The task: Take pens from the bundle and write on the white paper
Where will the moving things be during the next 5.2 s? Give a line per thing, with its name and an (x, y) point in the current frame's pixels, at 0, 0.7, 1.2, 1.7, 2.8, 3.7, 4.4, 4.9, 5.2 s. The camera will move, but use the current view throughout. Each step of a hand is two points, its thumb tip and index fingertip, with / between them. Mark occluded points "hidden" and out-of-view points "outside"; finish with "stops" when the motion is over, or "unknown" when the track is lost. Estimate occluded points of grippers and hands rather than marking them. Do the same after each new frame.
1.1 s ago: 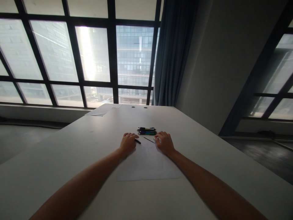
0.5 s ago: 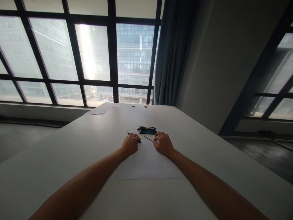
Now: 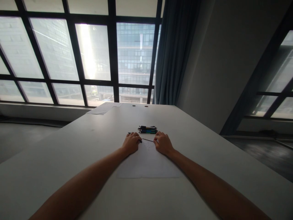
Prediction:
black pen: (136, 139) (131, 137) (131, 137) (136, 137) (142, 138) stops
thin pen refill: (148, 140) (151, 135) (151, 135) (151, 136) (150, 138) hidden hidden hidden hidden
left hand: (139, 141)/(142, 141) (137, 136)/(142, 133) (135, 138)/(143, 133) (136, 142)/(146, 135) stops
right hand: (155, 140)/(154, 142) (160, 135)/(158, 136) (160, 134)/(158, 136) (155, 135)/(155, 137) (152, 136)/(152, 139) (158, 136)/(156, 138) stops

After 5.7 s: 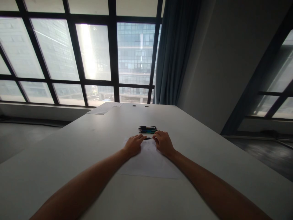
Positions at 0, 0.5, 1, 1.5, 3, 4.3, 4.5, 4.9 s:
left hand: (138, 144)/(148, 137) (139, 144)/(148, 137) (138, 145)/(145, 137) (143, 141)/(143, 139) stops
right hand: (155, 137)/(153, 139) (154, 139)/(152, 138) (161, 136)/(159, 132) (157, 135)/(155, 135) (150, 143)/(150, 138) (151, 140)/(151, 140) (151, 140)/(151, 141) (151, 141)/(151, 143)

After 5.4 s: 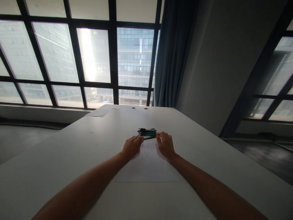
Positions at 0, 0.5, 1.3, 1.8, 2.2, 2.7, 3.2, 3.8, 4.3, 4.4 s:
black pen: (148, 138) (157, 140) (156, 145) (160, 138) (157, 143) (157, 143) (158, 144) (153, 144) stops
left hand: (143, 141)/(144, 139) (140, 138)/(141, 139) (140, 143)/(140, 144) (140, 143)/(140, 145) (139, 143)/(141, 144) (139, 144)/(141, 144) (139, 144)/(140, 144) (150, 152)/(153, 146) (150, 154)/(155, 151) (145, 149)/(154, 146)
right hand: (156, 137)/(155, 137) (150, 145)/(151, 142) (147, 153)/(153, 150) (159, 130)/(155, 138) (148, 145)/(149, 147) (147, 149)/(150, 150) (147, 146)/(149, 147) (153, 140)/(152, 134) (152, 142)/(149, 135) (153, 139)/(151, 134)

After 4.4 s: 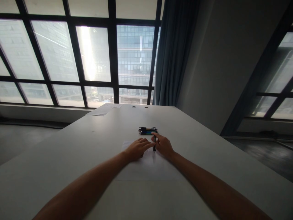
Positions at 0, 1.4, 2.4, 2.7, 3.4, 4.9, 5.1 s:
black pen: (155, 143) hidden (177, 140) stops
green pen: hidden (149, 134) (148, 137) (146, 139) (148, 141) (145, 139) (148, 142)
left hand: (146, 148)/(155, 145) (142, 146)/(145, 145) (146, 141)/(144, 139) (145, 140)/(148, 138) (145, 144)/(148, 139) (150, 145)/(151, 138) (148, 144)/(148, 142)
right hand: (154, 138)/(152, 133) (163, 135)/(163, 135) (154, 140)/(152, 139) (151, 142)/(150, 139) (151, 142)/(149, 141) (154, 137)/(154, 145) (152, 139)/(152, 147)

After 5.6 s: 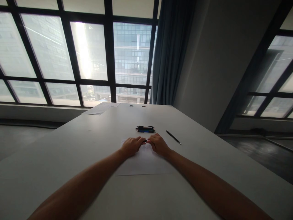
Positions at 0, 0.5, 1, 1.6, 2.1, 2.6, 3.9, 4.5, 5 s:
green pen: (145, 141) (144, 140) (145, 141) (145, 141) (144, 141) (144, 141) (141, 141) (140, 140) (121, 148)
left hand: (144, 144)/(144, 141) (143, 142)/(143, 140) (144, 143)/(142, 142) (144, 142)/(143, 141) (144, 142)/(142, 142) (144, 142)/(141, 142) (142, 141)/(140, 142) (138, 145)/(142, 140) (139, 144)/(140, 141)
right hand: (147, 141)/(147, 144) (146, 143)/(147, 139) (150, 135)/(150, 142) (148, 140)/(148, 144) stops

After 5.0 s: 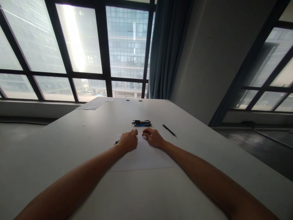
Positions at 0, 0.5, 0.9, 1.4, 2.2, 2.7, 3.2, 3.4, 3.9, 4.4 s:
green pen: (117, 142) (119, 137) (119, 137) (119, 137) (119, 137) (117, 135) stops
left hand: (136, 137)/(136, 135) (142, 135)/(140, 133) (141, 135)/(139, 134) (141, 135)/(139, 134) (140, 136)/(139, 135) (137, 136)/(137, 136) (137, 136)/(137, 136) (138, 135)/(138, 136) (141, 136)/(136, 137) (139, 134)/(137, 135)
right hand: (145, 134)/(143, 133) (143, 134)/(142, 134) (144, 134)/(141, 133) (144, 133)/(142, 134) (148, 129)/(147, 130) (152, 130)/(151, 131) (150, 132)/(146, 130) (145, 135)/(142, 134) (142, 135)/(140, 136) (145, 132)/(144, 133)

